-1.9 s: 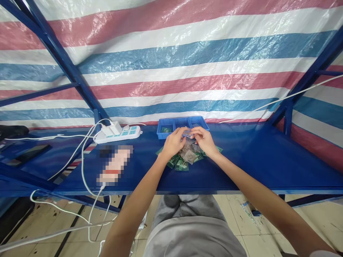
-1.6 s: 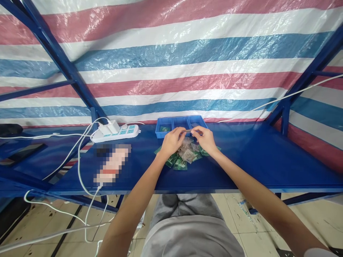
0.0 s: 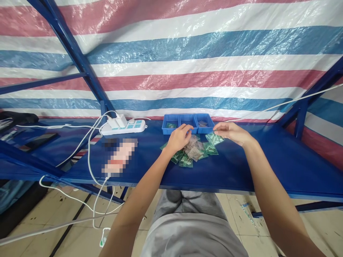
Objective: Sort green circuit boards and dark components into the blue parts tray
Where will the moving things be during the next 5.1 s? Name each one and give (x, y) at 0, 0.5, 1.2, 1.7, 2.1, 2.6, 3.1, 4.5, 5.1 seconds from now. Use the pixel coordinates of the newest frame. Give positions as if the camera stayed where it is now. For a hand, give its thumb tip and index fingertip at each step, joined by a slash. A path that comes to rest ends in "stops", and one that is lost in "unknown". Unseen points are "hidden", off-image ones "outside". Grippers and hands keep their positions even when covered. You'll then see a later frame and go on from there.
bagged green circuit board: (214, 138) (197, 135) (196, 130) (196, 129) (196, 130) (195, 129) (195, 127) (193, 126) (172, 125)
left hand: (191, 132)/(194, 129) (189, 133)/(194, 130) (189, 129)/(191, 129) (189, 131)/(191, 127) (190, 135)/(195, 126) (190, 131)/(193, 127) (188, 134)/(191, 128) (188, 127)/(188, 119) (169, 124)/(167, 120)
right hand: (213, 134)/(214, 132) (200, 129)/(201, 130) (194, 133)/(196, 134) (195, 132)/(197, 137) (196, 132)/(195, 133) (195, 132)/(194, 132) (199, 133)/(198, 125) (196, 133)/(195, 126) (195, 136)/(192, 135)

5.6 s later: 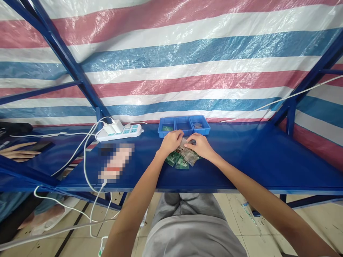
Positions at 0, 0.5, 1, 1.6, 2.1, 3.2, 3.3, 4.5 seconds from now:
small clear bag of components: (183, 143) (187, 139) (188, 138) (188, 138) (189, 137) (187, 134) (187, 135) (190, 137)
left hand: (182, 135)/(184, 136) (186, 134)/(184, 139) (188, 135)/(187, 136) (187, 134)/(187, 136) (186, 139)/(189, 134) (186, 140)/(188, 129) (186, 141)/(189, 130) (187, 139)/(190, 139)
right hand: (185, 145)/(187, 144) (191, 138)/(191, 140) (191, 135)/(192, 134) (190, 136)/(190, 137) (190, 134)/(192, 137) (193, 133)/(191, 136) (194, 134)/(191, 134) (198, 137)/(192, 138)

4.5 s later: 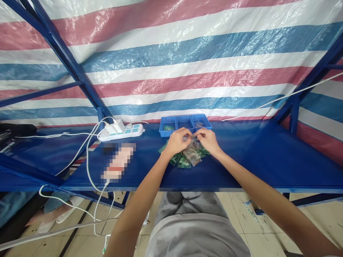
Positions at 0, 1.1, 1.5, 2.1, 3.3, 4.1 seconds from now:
small clear bag of components: (192, 136) (188, 135) (189, 134) (192, 132) (199, 127) (200, 124)
left hand: (189, 138)/(191, 137) (185, 135)/(187, 137) (186, 129)/(191, 128) (193, 137)/(193, 129) (186, 133)/(187, 131) (185, 134)/(187, 127)
right hand: (200, 136)/(194, 137) (191, 138)/(188, 135) (192, 134)/(194, 137) (194, 132)/(194, 136) (200, 131)/(199, 131) (203, 141)/(207, 142)

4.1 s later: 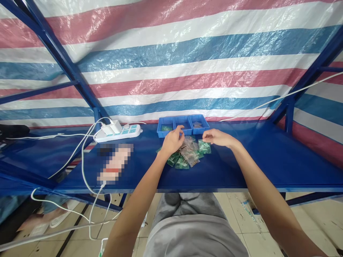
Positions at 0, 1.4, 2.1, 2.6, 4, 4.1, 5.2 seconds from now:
bagged green circuit board: (204, 146) (190, 132) stops
left hand: (183, 135)/(185, 128) (188, 135)/(189, 127) (185, 138)/(191, 125) (185, 133)/(189, 130) (184, 135)/(189, 132) (185, 134)/(188, 133) (191, 138)/(187, 124)
right hand: (201, 141)/(205, 143) (191, 133)/(192, 135) (193, 132)/(191, 130) (192, 131)/(190, 129) (193, 131)/(189, 135) (194, 130)/(189, 135) (193, 135)/(191, 135)

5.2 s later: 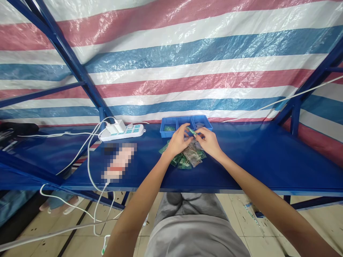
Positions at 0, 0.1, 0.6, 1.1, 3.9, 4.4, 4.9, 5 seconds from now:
bagged green circuit board: (192, 132) (192, 132) (192, 130) (193, 130) (169, 128) stops
right hand: (196, 135)/(194, 135) (197, 135)/(194, 135) (195, 133)/(194, 133) (200, 132)/(197, 127) (182, 156)/(180, 148) (188, 151)/(185, 147) (188, 144)/(188, 146) (188, 144)/(187, 145)

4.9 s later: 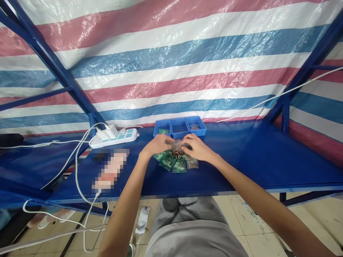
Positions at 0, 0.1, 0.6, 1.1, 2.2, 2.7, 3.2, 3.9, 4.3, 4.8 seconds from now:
small clear plastic bag: hidden (173, 141) (178, 133) (180, 135) (183, 137) stops
right hand: (182, 147)/(182, 149) (182, 147)/(181, 148) (186, 141)/(181, 134) (186, 140)/(182, 135) (187, 139)/(185, 138) (186, 138)/(188, 141) (185, 138)/(184, 138) (188, 137)/(184, 136) (186, 139)/(186, 143) (185, 139)/(186, 142)

